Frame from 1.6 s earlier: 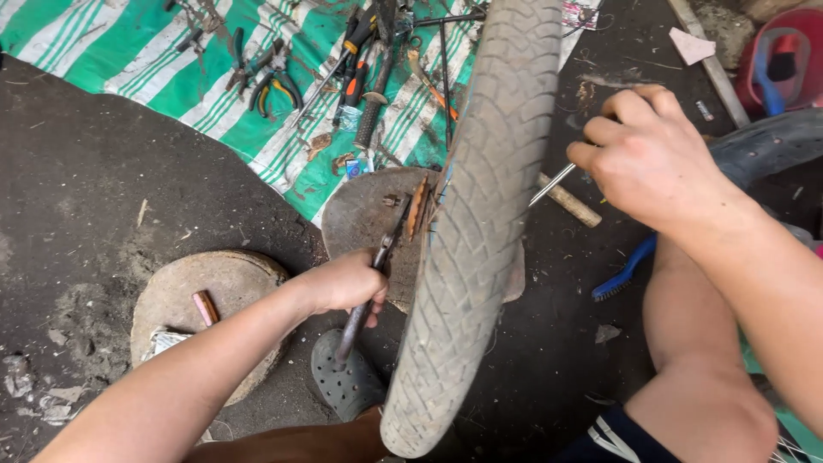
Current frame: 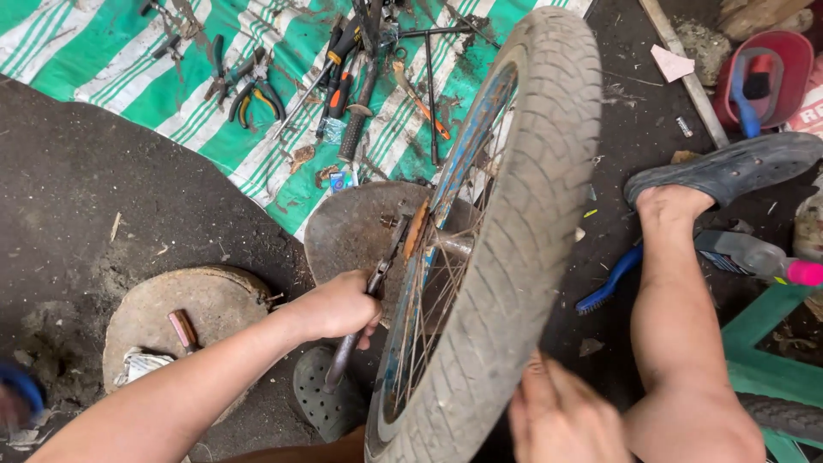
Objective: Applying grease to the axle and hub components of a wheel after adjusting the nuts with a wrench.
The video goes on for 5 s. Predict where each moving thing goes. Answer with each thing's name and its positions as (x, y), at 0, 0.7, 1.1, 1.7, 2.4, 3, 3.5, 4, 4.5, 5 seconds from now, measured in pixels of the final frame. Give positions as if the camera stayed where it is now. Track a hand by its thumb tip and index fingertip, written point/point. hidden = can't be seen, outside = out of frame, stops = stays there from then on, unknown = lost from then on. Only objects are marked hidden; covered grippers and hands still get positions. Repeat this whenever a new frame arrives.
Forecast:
bicycle wheel with blue rim: (486, 247) (456, 230) (443, 232) (446, 234) (455, 237) (448, 230) (471, 232) (426, 229) (466, 231) (429, 230)
silver combination wrench: hidden hidden hidden (519, 238) (497, 322) hidden hidden (498, 274) (497, 325) (470, 294)
dark metal locking pliers: (373, 289) (361, 283) (356, 278) (360, 284) (362, 285) (359, 277) (364, 284) (356, 281) (364, 282) (355, 280)
right hand: (518, 395)/(533, 343) (455, 334)/(456, 310) (485, 218)/(480, 215) (561, 228)/(570, 244) (496, 371)/(495, 301) (466, 282)/(457, 270) (531, 151)/(536, 156) (540, 330)/(523, 289) (494, 372)/(488, 310) (464, 329)/(464, 293)

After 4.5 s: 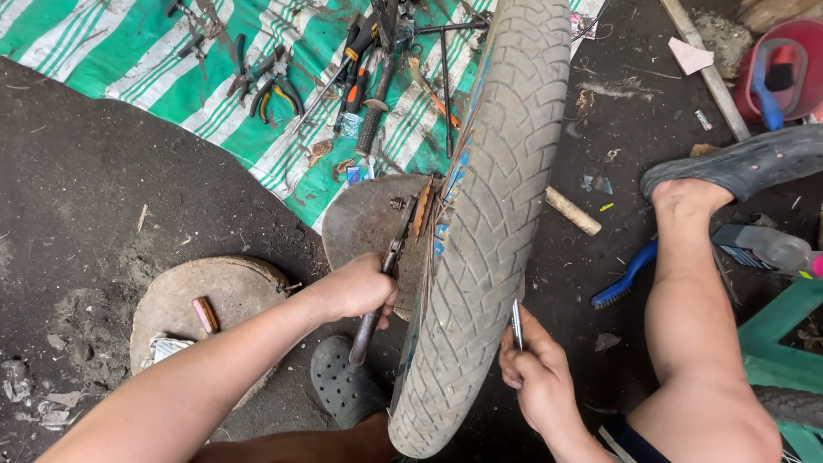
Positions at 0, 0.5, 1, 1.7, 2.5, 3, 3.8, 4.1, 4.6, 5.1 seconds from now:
bicycle wheel with blue rim: (486, 221) (449, 220) (451, 228) (467, 229) (472, 230) (470, 225) (427, 226) (452, 228) (437, 223) (483, 227)
silver combination wrench: (517, 315) (489, 286) (504, 262) (538, 210) (515, 311) (498, 315) (497, 207) (524, 182) (554, 234) (547, 287)
dark metal locking pliers: (386, 270) (377, 269) (373, 271) (378, 274) (383, 272) (381, 276) (335, 330) (373, 272) (361, 285) (384, 272)
left hand: (385, 295)/(393, 293) (381, 299)/(389, 297) (378, 301)/(386, 292) (377, 303)/(383, 297) (382, 301)/(389, 297) (380, 305)/(386, 297) (395, 276)/(398, 274) (375, 305)/(381, 298) (393, 282)/(393, 285) (383, 300)/(390, 298)
right hand: (513, 362)/(508, 300) (483, 320)/(483, 284) (496, 237)/(486, 226) (574, 167)/(595, 201) (509, 390)/(499, 325) (493, 322)/(499, 285) (504, 196)/(486, 183) (527, 177)/(532, 165) (587, 238)/(573, 220) (580, 333)/(565, 280)

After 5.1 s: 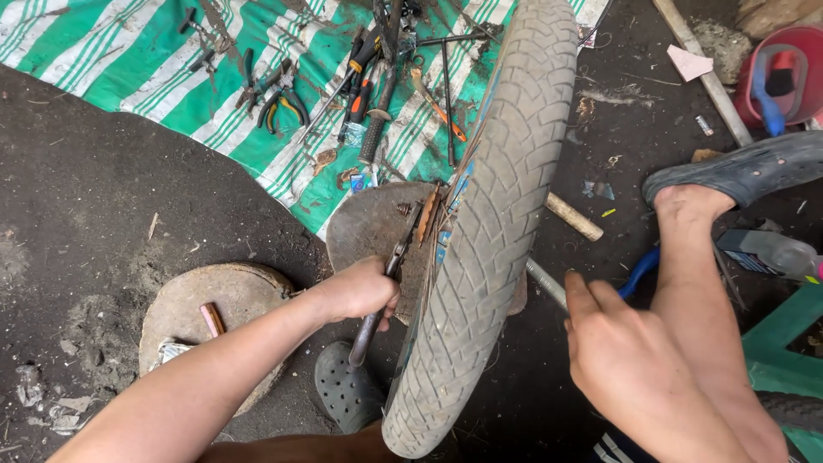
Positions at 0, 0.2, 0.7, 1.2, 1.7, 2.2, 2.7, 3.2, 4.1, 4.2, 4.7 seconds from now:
bicycle wheel with blue rim: (486, 228) (495, 231) (487, 228) (429, 222) (432, 228) (459, 222) (472, 224) (472, 219) (441, 232) (447, 233) (476, 232)
silver combination wrench: (550, 286) (541, 321) (519, 326) (481, 272) (506, 217) (543, 195) (513, 298) (509, 270) (504, 241) (504, 239) (541, 210)
dark metal locking pliers: (390, 273) (393, 272) (388, 273) (344, 330) (346, 322) (378, 274) (387, 274) (383, 273) (369, 282) (372, 280) (382, 277)
left hand: (388, 300)/(395, 298) (388, 300)/(401, 294) (388, 303)/(391, 303) (389, 276)/(397, 271) (386, 283)/(396, 284) (380, 302)/(385, 298) (388, 298)/(391, 299) (387, 304)/(393, 293) (381, 307)/(388, 301) stops
right hand: (583, 331)/(568, 279) (548, 361)/(521, 299) (516, 369)/(515, 299) (472, 299)/(481, 268) (516, 202)/(495, 187) (574, 148)/(590, 180) (506, 355)/(515, 319) (476, 320)/(480, 295) (493, 256)/(495, 254) (508, 227)/(505, 225) (572, 175)/(587, 196)

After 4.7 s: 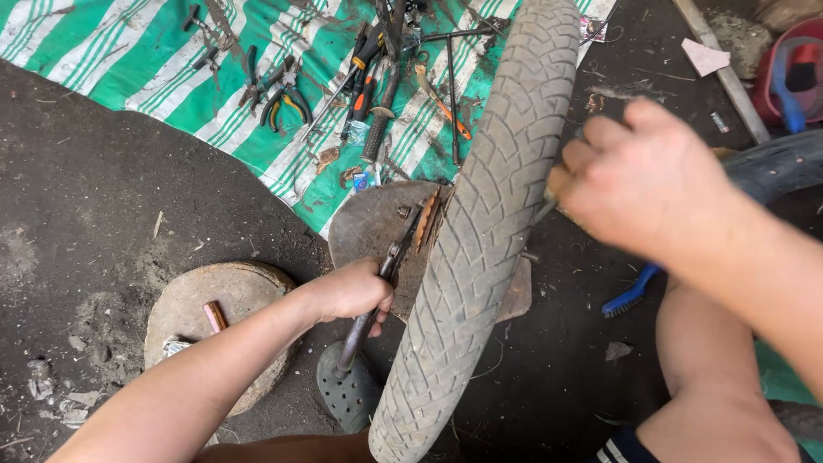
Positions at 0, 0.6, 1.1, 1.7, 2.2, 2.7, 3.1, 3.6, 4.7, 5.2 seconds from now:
bicycle wheel with blue rim: (478, 231) (454, 231) (462, 232) (483, 230) (508, 235) (557, 250) (561, 238) (550, 231) (498, 231) (492, 237)
silver combination wrench: (545, 210) (508, 316) (493, 307) hidden hidden (545, 303) (529, 299) (536, 297) (545, 317) (543, 325)
dark metal locking pliers: (383, 277) (382, 278) (384, 274) (385, 278) (404, 283) (433, 281) (433, 270) (426, 274) (397, 274) (394, 273)
left hand: (382, 304)/(387, 301) (384, 302)/(385, 303) (383, 303)/(387, 305) (386, 309)/(389, 309) (408, 309)/(411, 308) (414, 322)/(429, 295) (414, 310)/(426, 266) (409, 309)/(423, 263) (404, 304)/(410, 290) (397, 307)/(405, 290)
right hand: (578, 174)/(592, 196) (503, 379)/(520, 323) (481, 344)/(496, 304) (526, 209)/(516, 207) (605, 236)/(617, 247) (573, 324)/(609, 217) (617, 289)/(517, 282) (513, 342)/(527, 307) (625, 243)/(615, 233) (536, 344)/(528, 309)

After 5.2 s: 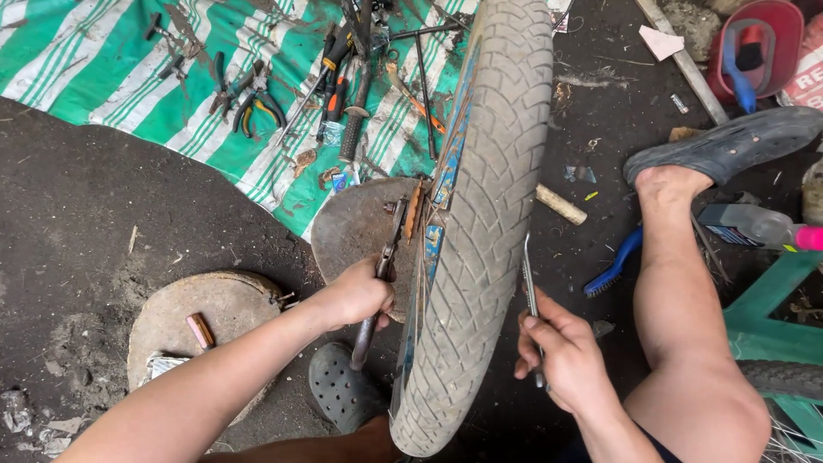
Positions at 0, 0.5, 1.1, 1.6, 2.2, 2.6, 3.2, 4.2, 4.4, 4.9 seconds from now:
bicycle wheel with blue rim: (476, 225) (480, 228) (452, 223) (478, 226) (392, 227) (319, 225) (301, 220) stops
silver combination wrench: (531, 306) (517, 358) hidden hidden (495, 171) (449, 177) (444, 205) (446, 237) (490, 245) (433, 225)
dark metal locking pliers: (382, 268) (381, 272) (368, 267) (373, 270) (344, 274) (325, 276) (334, 257) (325, 254) stops
left hand: (387, 301)/(395, 284) (383, 306)/(389, 290) (375, 304)/(381, 290) (379, 306)/(385, 292) (369, 294)/(380, 280) (312, 303)/(324, 294) (325, 296)/(332, 303) (331, 296)/(341, 294) stops
right hand: (525, 325)/(515, 293) (506, 328)/(482, 308) (479, 266)/(472, 263) (527, 160)/(531, 155) (504, 152)/(498, 146) (459, 158)/(450, 148) (452, 186)/(438, 186) (464, 227)/(449, 218) (488, 219)/(476, 208) (413, 216)/(401, 204)

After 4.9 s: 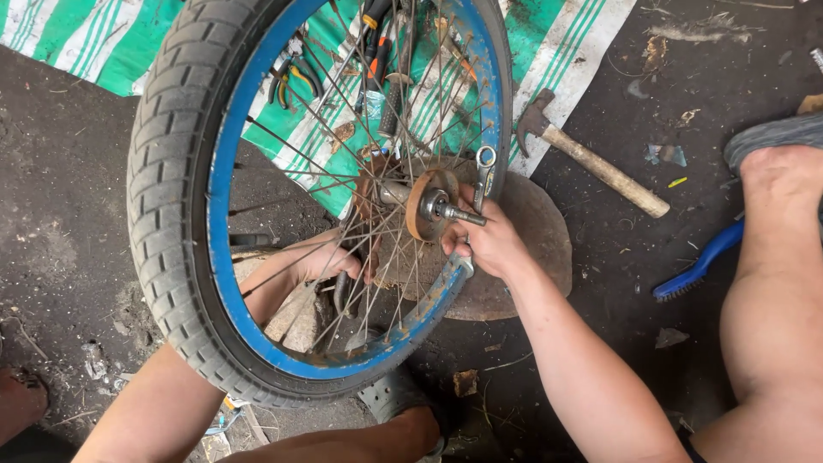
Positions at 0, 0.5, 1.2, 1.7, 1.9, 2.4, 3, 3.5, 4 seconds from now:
bicycle wheel with blue rim: (332, 195) (361, 210) (431, 250) (442, 247) (444, 234) (453, 237) (449, 240) (448, 250) (433, 292)
silver combination wrench: (477, 208) (491, 222) (544, 266) (518, 250) (508, 245) (511, 244) (526, 238) (530, 245) (583, 266)
dark metal locking pliers: (352, 255) (372, 298) (421, 321) (419, 315) (431, 300) stops
left hand: (367, 275)/(377, 276) (375, 309)/(396, 298) (421, 357)/(456, 326) (402, 318)/(408, 308) (363, 327)/(368, 325) (318, 330)/(307, 335) (264, 249)/(255, 252) (136, 235)/(132, 217) outside
right hand: (455, 198)/(442, 183) (470, 210)/(458, 219) (509, 258)/(505, 254) (485, 236)/(487, 238) (478, 235)/(478, 236) (481, 233)/(483, 232) (493, 224)/(500, 222) (509, 228)/(510, 223) (562, 248)/(571, 245)

